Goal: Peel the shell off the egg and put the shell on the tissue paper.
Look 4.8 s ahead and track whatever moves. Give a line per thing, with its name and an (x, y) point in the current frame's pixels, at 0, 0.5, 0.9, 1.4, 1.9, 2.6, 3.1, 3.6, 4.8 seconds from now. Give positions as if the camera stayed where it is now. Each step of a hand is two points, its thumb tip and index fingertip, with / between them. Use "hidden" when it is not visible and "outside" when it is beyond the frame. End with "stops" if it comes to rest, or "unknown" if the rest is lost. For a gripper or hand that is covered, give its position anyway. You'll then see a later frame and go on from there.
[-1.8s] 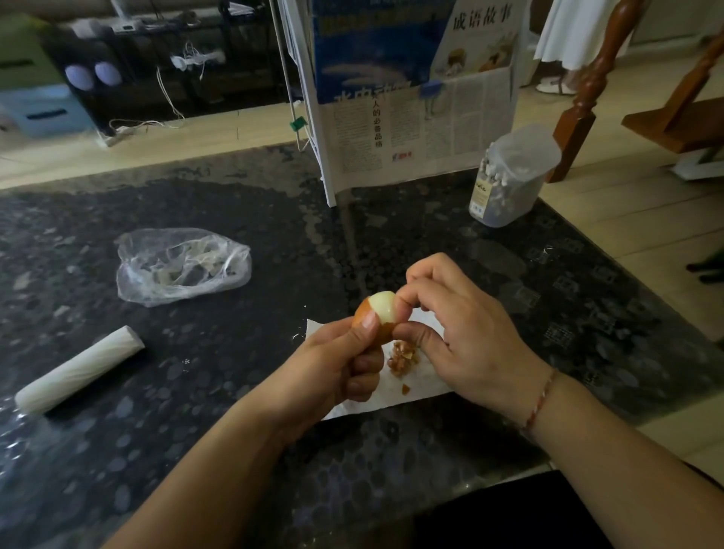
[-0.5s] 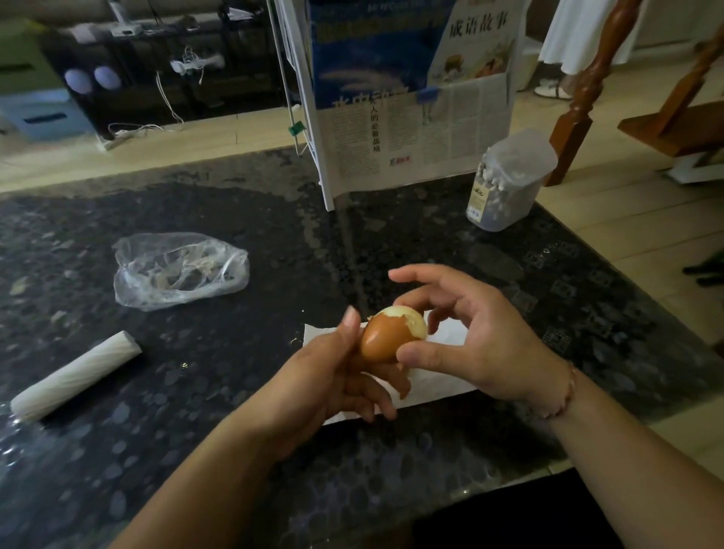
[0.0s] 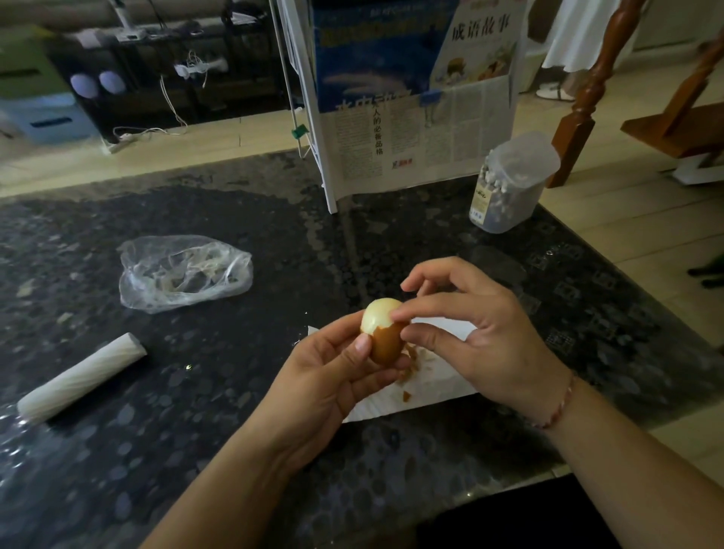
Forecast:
left hand: (371, 335)/(393, 312) (371, 344)/(386, 318) (364, 337)/(389, 319) (368, 327)/(389, 313) (387, 319)/(414, 312) (378, 318)/(405, 298) (378, 316)/(407, 303) (386, 319)/(410, 297) (381, 318)/(395, 293)
right hand: (402, 329)/(388, 313) (397, 350)/(399, 338) (404, 328)/(403, 329) (395, 325)/(396, 322) (393, 331)/(382, 300) (394, 319)/(384, 300) stops

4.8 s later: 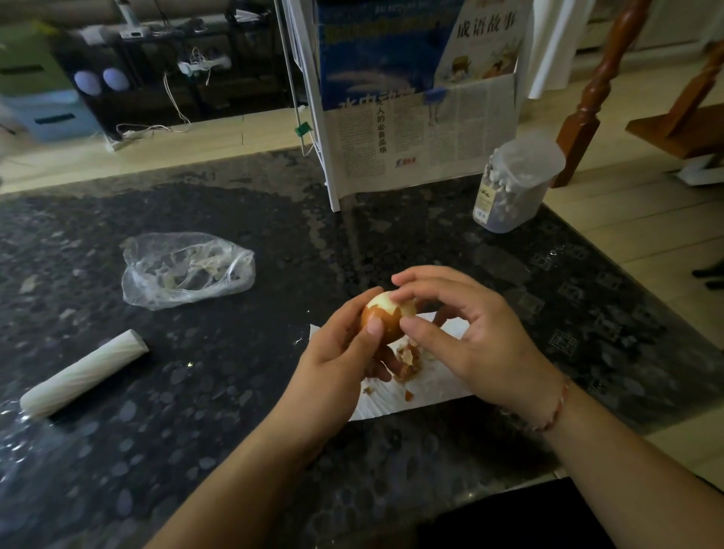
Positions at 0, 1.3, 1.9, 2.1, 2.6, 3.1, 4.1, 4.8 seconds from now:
brown-shelled boiled egg: (387, 316) (378, 310) (370, 305) (370, 309) (374, 309) (377, 313) (376, 304) (372, 303)
left hand: (384, 317)/(399, 292) (354, 303)/(388, 302) (350, 302)/(393, 298) (352, 306)/(397, 300) (369, 303)/(406, 303) (363, 304)/(398, 321) (384, 318)/(396, 308) (387, 327)/(379, 289)
right hand: (399, 318)/(387, 294) (411, 311)/(406, 317) (416, 296)/(414, 298) (417, 297)/(415, 297) (421, 297)/(414, 293) (427, 293)/(419, 284) (421, 277)/(398, 310) (395, 316)/(397, 336)

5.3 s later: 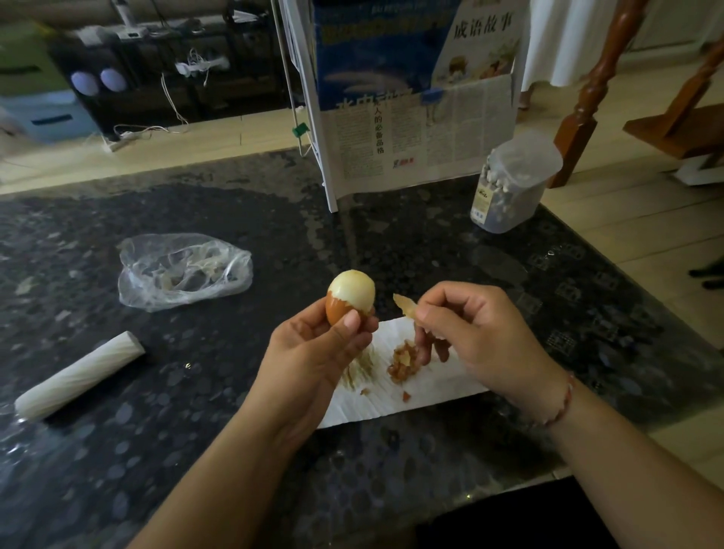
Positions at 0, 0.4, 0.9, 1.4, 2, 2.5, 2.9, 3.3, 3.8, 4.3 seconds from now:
brown-shelled boiled egg: (351, 299) (369, 311) (393, 332) (381, 335) (390, 318) (384, 315) (387, 318) (390, 325) stops
left hand: (354, 323)/(367, 300) (377, 334)/(363, 277) (381, 355)/(386, 282) (379, 357)/(372, 302) (359, 304)/(399, 317) (387, 325)/(385, 299) (399, 332)/(385, 299) (402, 350)/(382, 305) (395, 342)/(384, 308) (388, 339)/(385, 308)
right hand: (413, 309)/(414, 330) (398, 345)/(399, 332) (406, 313)/(397, 302) (403, 339)/(405, 347) (379, 346)/(385, 299) (412, 311)/(395, 300) (412, 318)/(398, 293) (410, 327)/(396, 288) (411, 324)/(393, 302) (408, 327)/(396, 294)

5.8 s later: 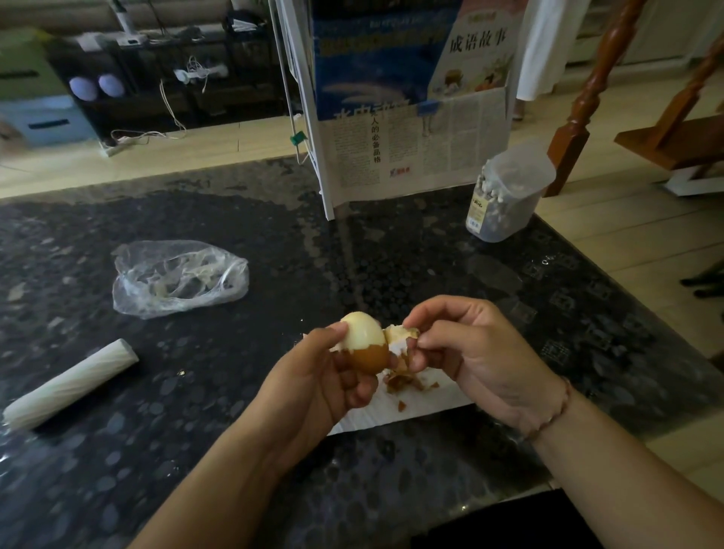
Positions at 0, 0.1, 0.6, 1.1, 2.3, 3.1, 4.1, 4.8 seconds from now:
brown-shelled boiled egg: (363, 342) (353, 342) (357, 342) (354, 339) (356, 342) (367, 329) (347, 324) (365, 328)
left hand: (353, 326)/(385, 333) (340, 323)/(385, 329) (377, 339)/(388, 328) (389, 346)/(382, 329) (363, 348)/(365, 300) (372, 346)/(359, 310) (354, 343)/(365, 306) (362, 333)/(379, 314)
right hand: (412, 340)/(401, 330) (412, 342)/(404, 335) (425, 338)/(406, 337) (385, 331)/(380, 348) (396, 354)/(400, 352) (389, 333)/(392, 334) (408, 315)/(403, 329) (384, 336)/(374, 316)

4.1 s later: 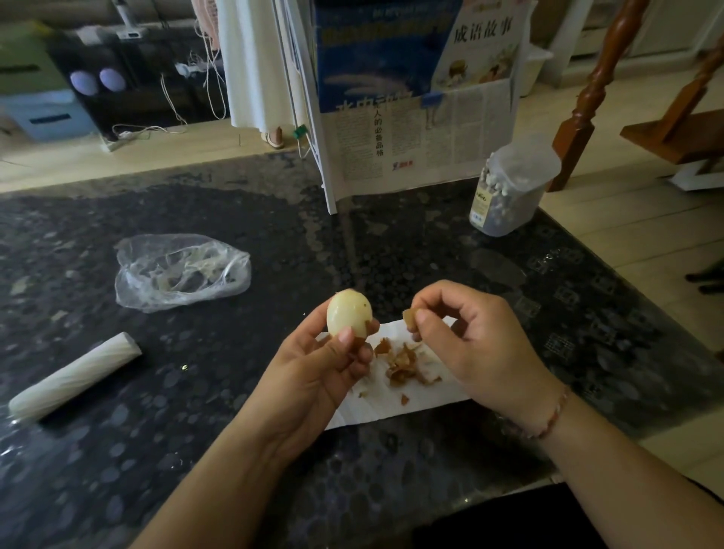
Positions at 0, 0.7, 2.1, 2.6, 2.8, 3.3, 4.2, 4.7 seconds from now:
brown-shelled boiled egg: (350, 317) (368, 322) (376, 330) (387, 312) (380, 319) (373, 326) stops
left hand: (357, 336)/(368, 300) (366, 326)/(382, 307) (353, 301)/(408, 337) (403, 339)/(396, 298) (387, 335)/(386, 309) (393, 344)/(372, 313) (365, 331)/(371, 311) (389, 351)/(370, 309)
right hand: (412, 308)/(407, 322) (388, 329)/(377, 309) (388, 348)/(380, 280) (400, 300)/(383, 299) (398, 306)/(383, 323) (392, 325)/(393, 311) (408, 331)/(411, 342) (395, 326)/(397, 325)

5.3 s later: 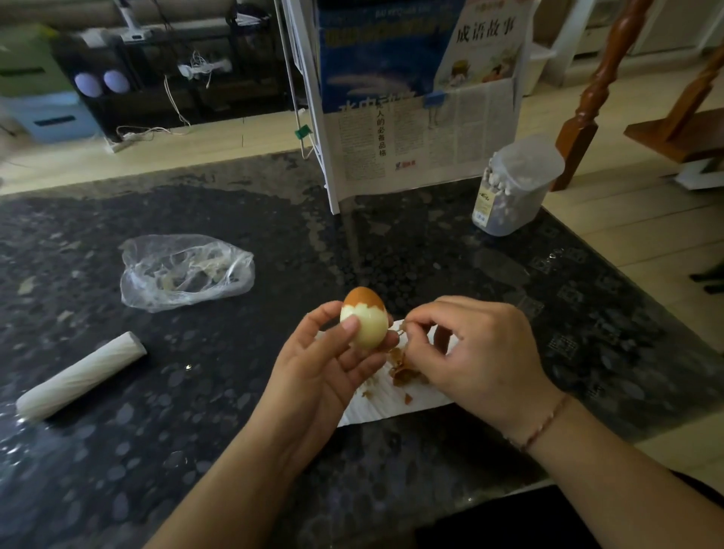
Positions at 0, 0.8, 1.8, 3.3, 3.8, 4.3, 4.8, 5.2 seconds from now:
brown-shelled boiled egg: (364, 318) (374, 326) (370, 328) (363, 332) (362, 340) (364, 343) (365, 348) (354, 345)
left hand: (358, 318)/(362, 301) (387, 339)/(378, 299) (372, 337)/(372, 305) (356, 323)/(366, 309) (388, 365)/(371, 319) (389, 365)/(371, 321) (391, 371)/(381, 328) (387, 367)/(377, 327)
right hand: (408, 323)/(405, 331) (398, 319)/(401, 326) (403, 325)/(397, 327) (406, 339)/(408, 336) (393, 338)/(400, 350) (394, 336)/(387, 342) (394, 338)/(389, 346) (409, 317)/(402, 328)

